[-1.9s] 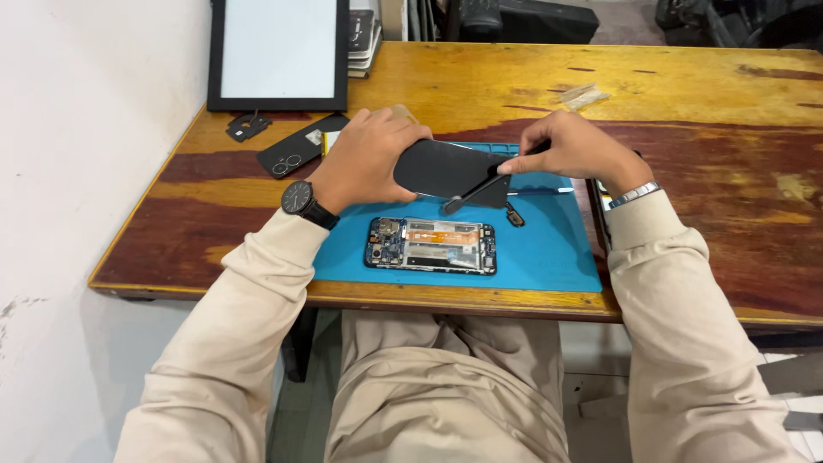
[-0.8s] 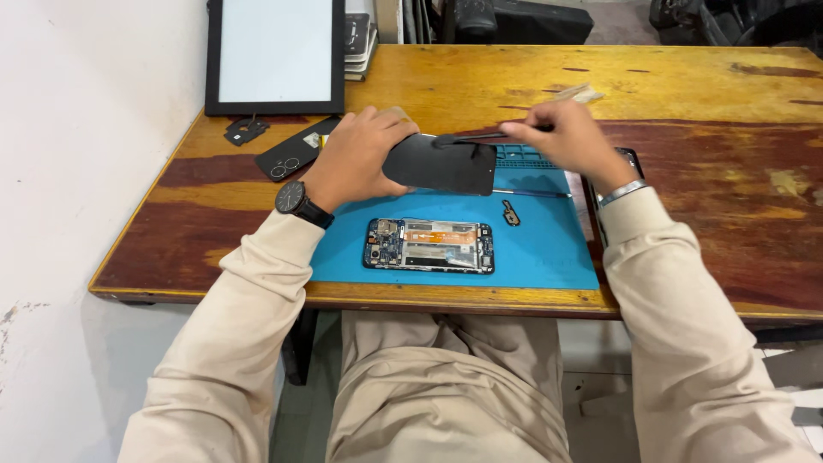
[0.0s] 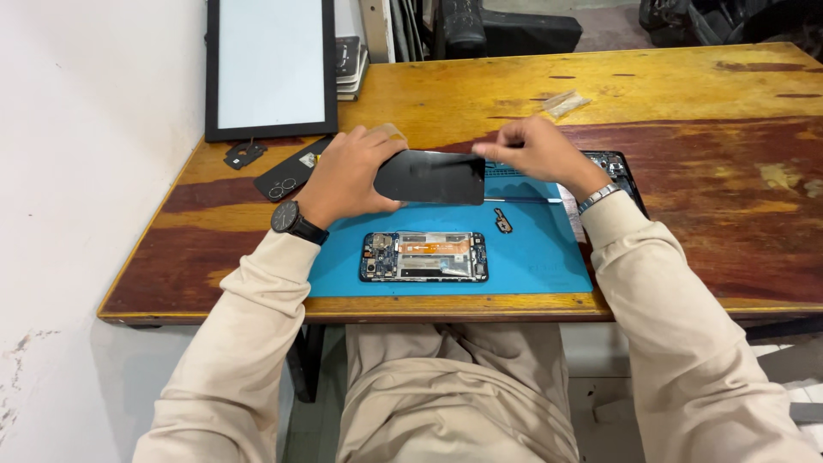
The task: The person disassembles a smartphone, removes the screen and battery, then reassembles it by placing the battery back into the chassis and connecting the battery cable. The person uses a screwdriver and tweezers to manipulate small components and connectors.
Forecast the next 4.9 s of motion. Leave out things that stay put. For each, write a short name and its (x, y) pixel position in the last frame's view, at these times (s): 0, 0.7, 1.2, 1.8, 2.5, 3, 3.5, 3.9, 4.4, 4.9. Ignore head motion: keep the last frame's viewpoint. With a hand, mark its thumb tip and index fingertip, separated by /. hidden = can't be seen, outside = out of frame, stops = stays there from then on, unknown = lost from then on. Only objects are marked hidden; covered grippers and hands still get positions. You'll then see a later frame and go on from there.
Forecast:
black cleaning brush: (478, 156) (495, 158) (515, 151) (493, 155) (498, 154) (513, 175) (528, 152) (517, 156) (447, 171) (453, 153)
right hand: (480, 152)/(506, 161) (485, 160)/(512, 166) (502, 162)/(530, 166) (489, 156)/(518, 161) (504, 151)/(531, 158) (515, 171)/(538, 177) (523, 152)/(549, 160) (522, 151)/(547, 162) (453, 166)/(479, 171) (459, 151)/(485, 160)

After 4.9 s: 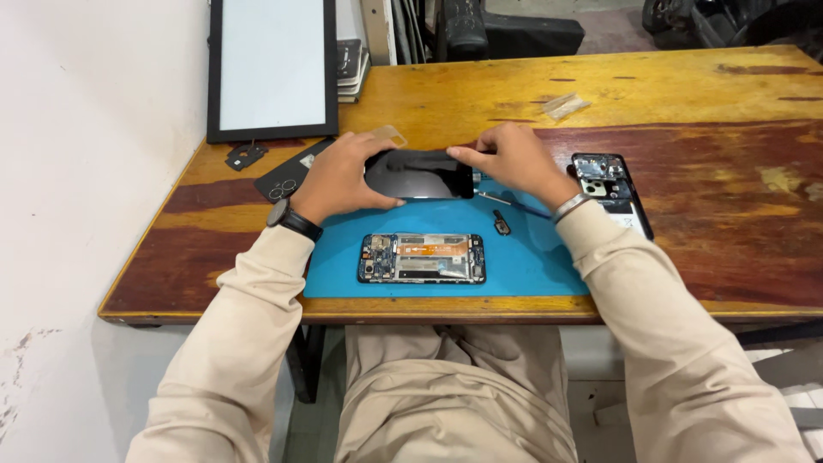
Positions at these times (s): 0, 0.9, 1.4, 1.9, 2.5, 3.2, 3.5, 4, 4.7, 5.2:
phone screen panel: (411, 174) (414, 173) (417, 173) (417, 171) (409, 168) (403, 123) (404, 147) (411, 173) (416, 178) (417, 180)
black cleaning brush: (450, 156) (471, 159) (487, 151) (471, 154) (495, 157) (435, 156) (452, 142) (461, 163) (431, 189) (451, 181)
left hand: (397, 205)/(397, 147) (402, 202)/(400, 151) (405, 201)/(399, 148) (405, 202)/(402, 148) (399, 199)/(392, 146) (353, 122)/(412, 140) (366, 126)/(408, 142) (391, 150)/(411, 160) (399, 161)/(411, 172) (397, 164)/(408, 171)
right hand: (455, 154)/(482, 163) (470, 154)/(495, 153) (488, 151)/(522, 159) (478, 156)/(510, 155) (499, 155)/(524, 151) (448, 148)/(471, 151) (459, 139)/(490, 142) (464, 159)/(499, 158) (441, 185)/(466, 175) (459, 177)/(481, 165)

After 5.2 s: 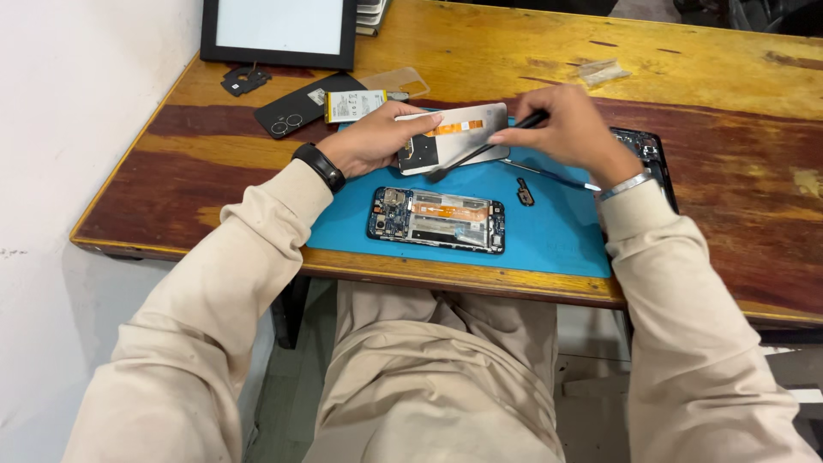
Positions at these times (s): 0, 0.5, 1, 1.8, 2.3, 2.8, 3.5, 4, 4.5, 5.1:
phone screen panel: (451, 139) (440, 142) (419, 141) (418, 147) (410, 145) (428, 134) (434, 136) (435, 137) (438, 143) (440, 146)
black cleaning brush: (489, 145) (504, 143) (505, 139) (509, 153) (525, 134) (540, 97) (500, 108) (491, 110) (495, 115) (516, 116)
left hand: (436, 117)/(442, 128) (427, 122)/(433, 130) (410, 119)/(400, 114) (408, 127)/(405, 119) (402, 134)/(404, 129) (416, 143)/(413, 134) (421, 147)/(419, 141) (423, 151)/(414, 149) (424, 158)/(399, 158) (426, 158)/(398, 155)
right hand: (498, 142)/(523, 133) (512, 141)/(536, 132) (515, 136)/(545, 130) (512, 150)/(539, 146) (537, 130)/(567, 130) (549, 89)/(576, 106) (507, 101)/(547, 116) (505, 103)/(545, 118) (511, 107)/(550, 126) (522, 110)/(555, 133)

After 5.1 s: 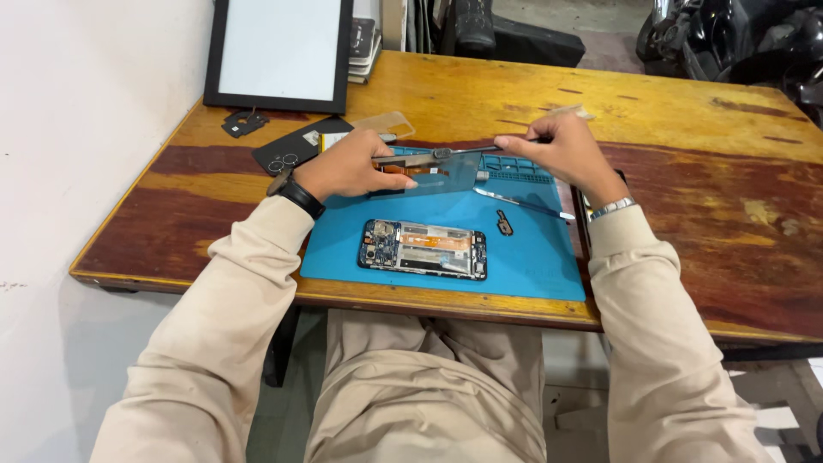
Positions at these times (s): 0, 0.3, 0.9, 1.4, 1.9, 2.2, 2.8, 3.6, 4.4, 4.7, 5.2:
phone screen panel: (424, 175) (425, 176) (428, 171) (429, 174) (431, 174) (430, 173) (430, 174) (421, 164) (412, 129) (420, 133) (412, 129)
black cleaning brush: (495, 147) (455, 154) (475, 147) (471, 150) (477, 149) (478, 150) (457, 151) (502, 138) (460, 134) (458, 131) (497, 108)
left hand: (412, 187)/(385, 184) (415, 188)/(387, 181) (413, 184)/(387, 181) (415, 185)/(391, 182) (415, 186)/(380, 178) (416, 183)/(382, 169) (422, 179)/(386, 164) (404, 179)/(392, 168) (416, 136)/(416, 119) (420, 139)/(410, 139) (414, 132)/(401, 137)
right hand: (500, 142)/(532, 162) (468, 154)/(492, 162) (484, 144)/(521, 156) (481, 150)/(507, 159) (490, 150)/(514, 160) (486, 148)/(513, 157) (477, 153)/(506, 166) (504, 135)/(534, 151) (475, 132)/(500, 149) (475, 128)/(504, 147) (515, 103)/(541, 135)

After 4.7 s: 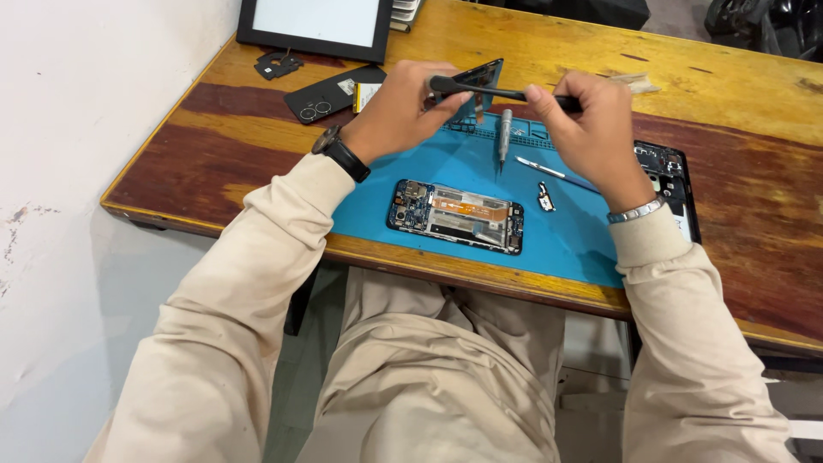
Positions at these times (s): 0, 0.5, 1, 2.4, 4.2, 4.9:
phone screen panel: (468, 93) (460, 88) (439, 67) (469, 105) (476, 107) (445, 82)
black cleaning brush: (508, 94) (555, 70) (566, 70) (520, 83) (595, 87) (516, 63)
left hand: (468, 99)/(456, 99) (462, 91)/(447, 96) (441, 68)/(436, 58) (458, 112)/(449, 61) unknown
right hand: (529, 91)/(557, 116) (577, 66)/(599, 105) (586, 63)/(616, 102) (540, 86)/(566, 129) (541, 103)/(578, 101) (553, 79)/(547, 120)

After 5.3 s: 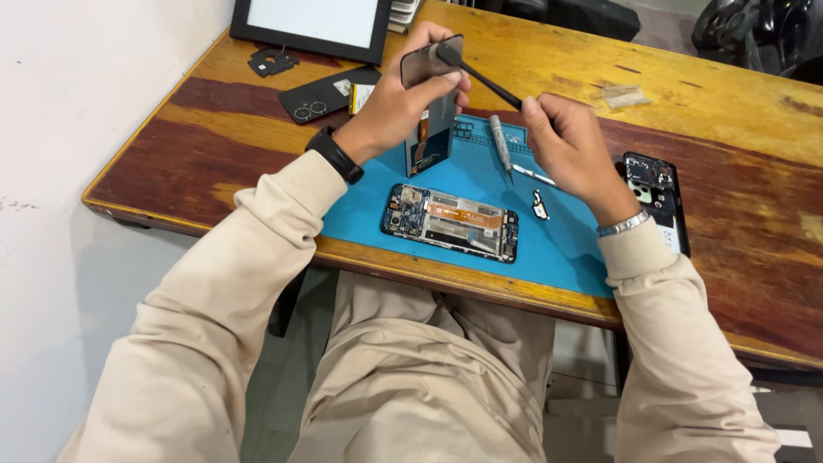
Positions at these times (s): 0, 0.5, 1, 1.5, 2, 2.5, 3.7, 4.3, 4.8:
phone screen panel: (431, 108) (424, 103) (428, 104) (433, 113) (432, 115) (431, 115) (411, 91) (432, 138) (409, 141)
black cleaning brush: (495, 87) (499, 82) (494, 90) (500, 87) (496, 92) (501, 89) (524, 119) (521, 140) (516, 143)
left hand: (456, 79)/(462, 51) (447, 68)/(464, 46) (457, 76)/(478, 43) (466, 84)/(489, 61) (466, 90)/(485, 80) (462, 88)/(476, 82) (380, 25)/(457, 58) (467, 173)/(465, 134) (457, 186)/(463, 130)
right hand: (525, 103)/(535, 141) (518, 100)/(533, 134) (515, 103)/(533, 136) (526, 100)/(542, 133) (525, 101)/(541, 133) (524, 98)/(548, 132) (535, 124)/(564, 136) (525, 156)/(544, 144) (460, 209)/(440, 195)

